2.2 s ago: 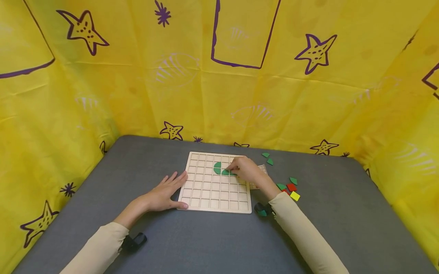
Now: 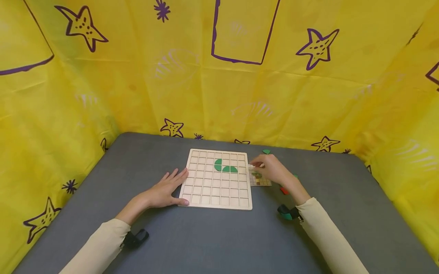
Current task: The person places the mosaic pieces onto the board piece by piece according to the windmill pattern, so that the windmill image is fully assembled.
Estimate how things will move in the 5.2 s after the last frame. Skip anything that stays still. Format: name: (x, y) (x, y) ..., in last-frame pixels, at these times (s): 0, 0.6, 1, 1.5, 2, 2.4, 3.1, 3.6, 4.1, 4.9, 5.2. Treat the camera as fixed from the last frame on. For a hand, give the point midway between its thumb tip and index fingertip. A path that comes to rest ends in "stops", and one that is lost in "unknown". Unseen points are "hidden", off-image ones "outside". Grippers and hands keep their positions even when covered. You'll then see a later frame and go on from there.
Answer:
green quarter-circle mosaic piece: (294, 177) (294, 177) (294, 177) (294, 177) (296, 178) (300, 176) (292, 166) (280, 162) (265, 163) (238, 166) (230, 170)
right hand: (250, 168) (273, 171) (291, 177) (291, 179) (293, 180) (295, 179) (287, 169) (277, 163) (262, 163) (235, 168) (228, 172)

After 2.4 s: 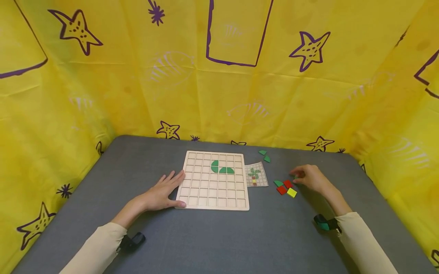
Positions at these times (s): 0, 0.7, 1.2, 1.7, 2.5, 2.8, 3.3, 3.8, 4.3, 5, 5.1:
green quarter-circle mosaic piece: (296, 176) (287, 166) (276, 162) (261, 163) (235, 167) (227, 171) (222, 177) stops
right hand: (291, 179) (283, 169) (273, 163) (258, 163) (231, 169) (225, 172) (219, 176) stops

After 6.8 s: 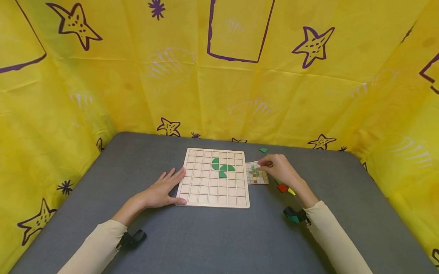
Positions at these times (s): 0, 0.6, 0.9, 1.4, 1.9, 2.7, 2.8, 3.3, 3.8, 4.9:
green quarter-circle mosaic piece: (278, 182) (278, 182) (278, 180) (279, 182) (280, 181) (260, 172) (256, 173) (239, 176) (231, 177) (224, 179)
right hand: (258, 168) (273, 177) (275, 182) (276, 184) (277, 182) (256, 173) (253, 173) (236, 176) (228, 178) (221, 176)

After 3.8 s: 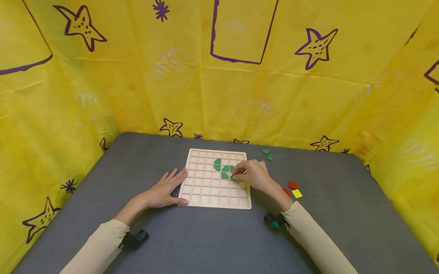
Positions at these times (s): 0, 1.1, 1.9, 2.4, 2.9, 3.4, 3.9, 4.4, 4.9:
green quarter-circle mosaic piece: (233, 178) (226, 180) (224, 183) stops
right hand: (230, 179) (223, 177) (222, 180) (221, 184) (222, 183) (237, 172) (253, 164) (261, 163) (267, 158)

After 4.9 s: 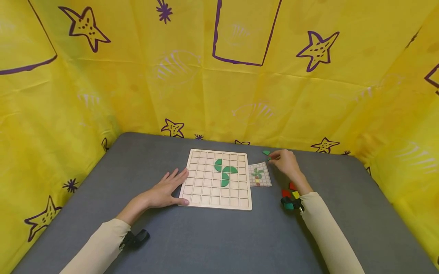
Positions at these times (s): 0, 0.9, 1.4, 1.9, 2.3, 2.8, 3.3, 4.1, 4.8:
green quarter-circle mosaic piece: (271, 160) (270, 159) (274, 161) (274, 158) (266, 158) (255, 159) (243, 163) (226, 168) (217, 174)
right hand: (268, 159) (270, 159) (273, 159) (271, 156) (263, 157) (252, 158) (241, 161) (224, 167) (215, 173)

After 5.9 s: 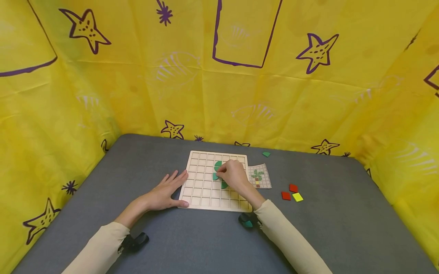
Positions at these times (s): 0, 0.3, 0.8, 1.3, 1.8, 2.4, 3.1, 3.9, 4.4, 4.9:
green quarter-circle mosaic piece: (266, 155) (266, 155) (266, 155) (266, 155) (266, 155) (266, 155) (268, 155) (263, 154) (249, 154) (242, 158)
right hand: (213, 175) (213, 175) (213, 176) (220, 169) (241, 157) (262, 152) (267, 155) (262, 151) (249, 153) (240, 156)

